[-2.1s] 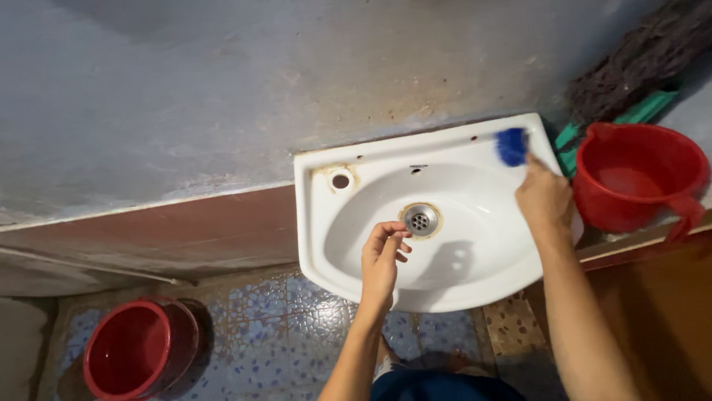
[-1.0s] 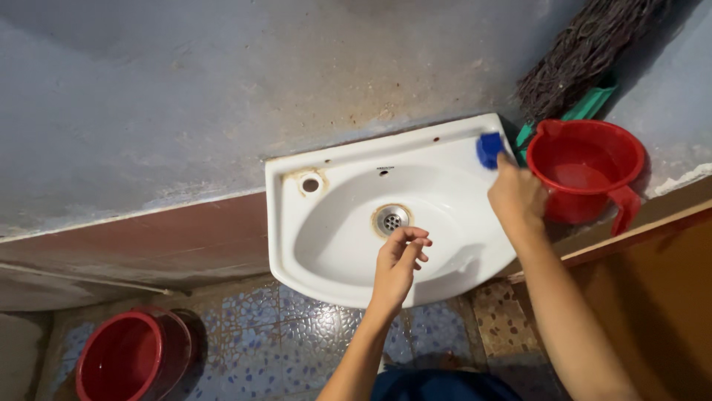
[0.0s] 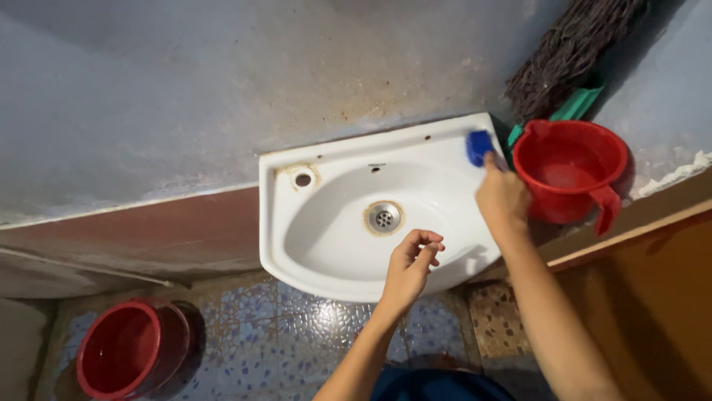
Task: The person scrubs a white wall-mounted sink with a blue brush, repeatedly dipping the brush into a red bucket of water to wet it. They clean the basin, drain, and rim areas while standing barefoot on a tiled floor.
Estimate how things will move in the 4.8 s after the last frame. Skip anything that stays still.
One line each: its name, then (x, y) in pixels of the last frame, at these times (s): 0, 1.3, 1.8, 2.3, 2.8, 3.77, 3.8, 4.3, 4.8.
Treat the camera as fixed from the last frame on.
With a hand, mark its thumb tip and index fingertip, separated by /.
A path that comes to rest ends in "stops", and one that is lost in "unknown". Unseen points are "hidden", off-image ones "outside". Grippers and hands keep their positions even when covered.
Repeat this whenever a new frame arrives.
blue scrub brush: (483, 154) (504, 216) (505, 195) (508, 179) (490, 162) (410, 146) (415, 145) (482, 128) (371, 148)
left hand: (434, 246)/(440, 242) (436, 259)/(441, 253) (433, 261)/(437, 256) (420, 248)/(429, 244) (397, 240)/(405, 234) (388, 238)/(396, 234) (386, 237)/(394, 233) (355, 226)/(363, 221) (327, 220)/(334, 215)
right hand: (492, 183)/(489, 159) (516, 242)/(523, 213) (509, 230)/(519, 202) (507, 214)/(514, 190) (490, 198)/(496, 167) (437, 173)/(441, 149) (433, 173)/(436, 150) (478, 153)/(490, 132) (391, 180)/(390, 151)

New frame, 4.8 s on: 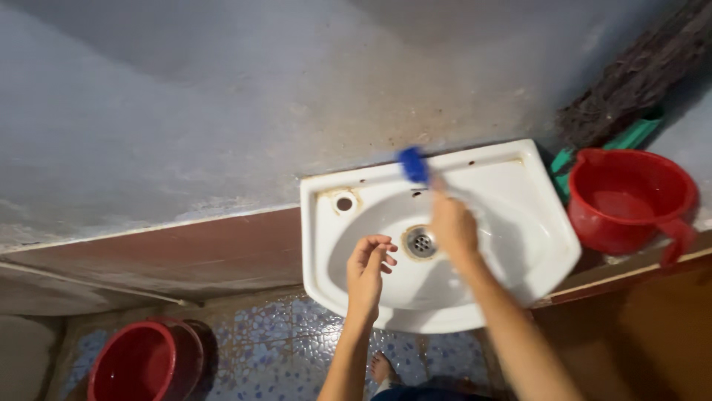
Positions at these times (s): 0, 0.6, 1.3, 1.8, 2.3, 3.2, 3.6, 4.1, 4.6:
blue scrub brush: (419, 173) (440, 169) (323, 189) (294, 198) (303, 226) (325, 239) (322, 228) (355, 201) (335, 227)
left hand: (382, 247)/(388, 242) (349, 239)/(354, 234) (289, 259)/(291, 253) (278, 267)/(281, 259) (283, 268)/(286, 259) (291, 276)/(294, 267) (296, 264)/(300, 256) (301, 266)/(305, 260) (300, 279)/(304, 272)
right hand: (441, 205)/(440, 175) (454, 201)/(459, 176) (339, 211)/(334, 189) (318, 224)/(307, 194) (325, 248)/(317, 224) (348, 259)/(341, 237) (345, 258)/(331, 228) (381, 232)/(369, 208) (355, 248)/(347, 225)

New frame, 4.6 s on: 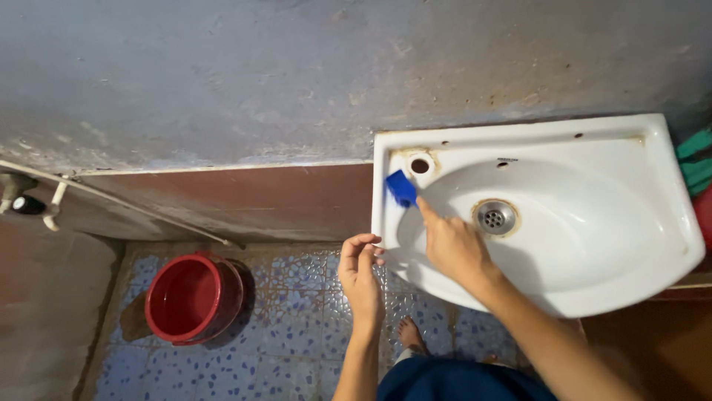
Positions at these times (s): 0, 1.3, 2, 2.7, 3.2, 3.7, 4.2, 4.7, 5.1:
blue scrub brush: (408, 195) (399, 247) (471, 288) (610, 269) (654, 257) (657, 267) (655, 290) (681, 302) (659, 311)
left hand: (369, 246)/(373, 239) (381, 307)/(378, 287) (454, 327)/(444, 306) (586, 265)/(601, 300) (641, 251)/(646, 282) (651, 271)/(660, 278) (657, 295)/(658, 294) (680, 316)/(669, 309) (587, 347)/(586, 333)
right hand: (430, 220)/(422, 194) (427, 264)/(409, 240) (505, 305)/(486, 280) outside outside outside outside (708, 347)/outside (699, 352)/(695, 316)

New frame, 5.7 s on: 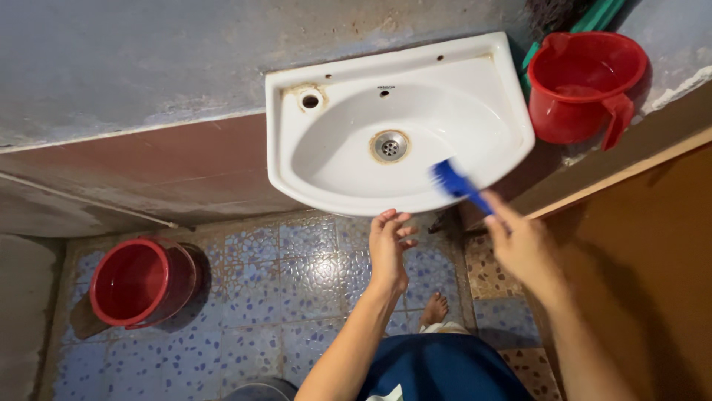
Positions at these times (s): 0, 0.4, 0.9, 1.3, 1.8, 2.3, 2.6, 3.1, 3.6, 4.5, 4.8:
blue scrub brush: (467, 189) (421, 204) (406, 208) (402, 206) (378, 212) (301, 199) (294, 197) (278, 189) (295, 185) (287, 193) (292, 194)
left hand: (396, 220)/(395, 211) (380, 225)/(375, 214) (369, 234)/(366, 222) (371, 238)/(369, 226) (398, 239)/(410, 242) (300, 225)/(302, 210) (290, 216)/(281, 194) (283, 210)/(272, 191) (300, 209)/(292, 187) (298, 224)/(283, 195) (295, 224)/(283, 202)
right hand: (500, 218)/(497, 191) (445, 230)/(443, 202) (442, 237)/(439, 221) (427, 232)/(422, 203) (401, 250)/(393, 213) (429, 250)/(425, 215) (452, 232)/(449, 203) (444, 228)/(438, 204) (441, 228)/(435, 204) (434, 226)/(431, 201) (434, 226)/(432, 199)

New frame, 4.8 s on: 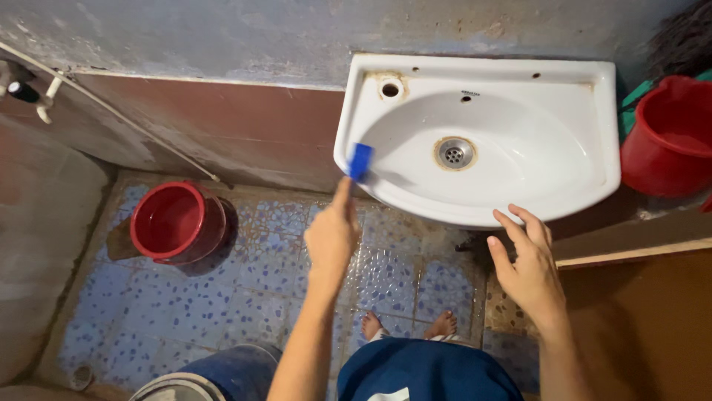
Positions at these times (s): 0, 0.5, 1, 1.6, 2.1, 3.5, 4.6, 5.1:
blue scrub brush: (356, 173) (347, 170) (368, 183) (461, 215) (521, 210) (619, 204) (603, 188) (601, 190)
left hand: (352, 202)/(346, 178) (353, 196)/(346, 172) (367, 211)/(361, 184) (442, 237)/(440, 218) (488, 249)/(491, 244) (451, 218)/(448, 200) (478, 201)/(478, 187) (463, 205)/(432, 187)
right hand: (491, 240)/(497, 213) (492, 243)/(495, 215) (489, 243)/(494, 216) (471, 249)/(473, 228) (534, 255)/(542, 222) (606, 234)/(618, 207) (610, 227)/(618, 198) (600, 232)/(613, 195)

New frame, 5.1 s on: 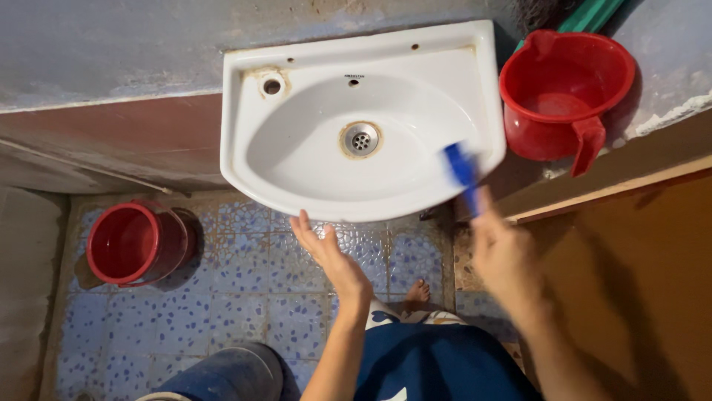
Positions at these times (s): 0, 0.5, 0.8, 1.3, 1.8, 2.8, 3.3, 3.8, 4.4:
blue scrub brush: (467, 182) (426, 203) (422, 209) (456, 189) (413, 207) (443, 194) (443, 191) (466, 193) (472, 193)
left hand: (327, 226)/(304, 207) (313, 259)/(280, 224) (286, 247)/(278, 216) (257, 231)/(258, 199) (251, 225)/(255, 194) (293, 227)/(291, 199) (315, 220)/(316, 192) (303, 224)/(281, 204) (289, 220)/(245, 208)
right hand: (472, 225)/(478, 186) (459, 230)/(456, 208) (452, 237)/(453, 208) (454, 222)/(467, 193) (422, 240)/(431, 209) (444, 234)/(453, 203) (464, 222)/(467, 199) (468, 236)/(474, 206) (466, 227)/(473, 204)

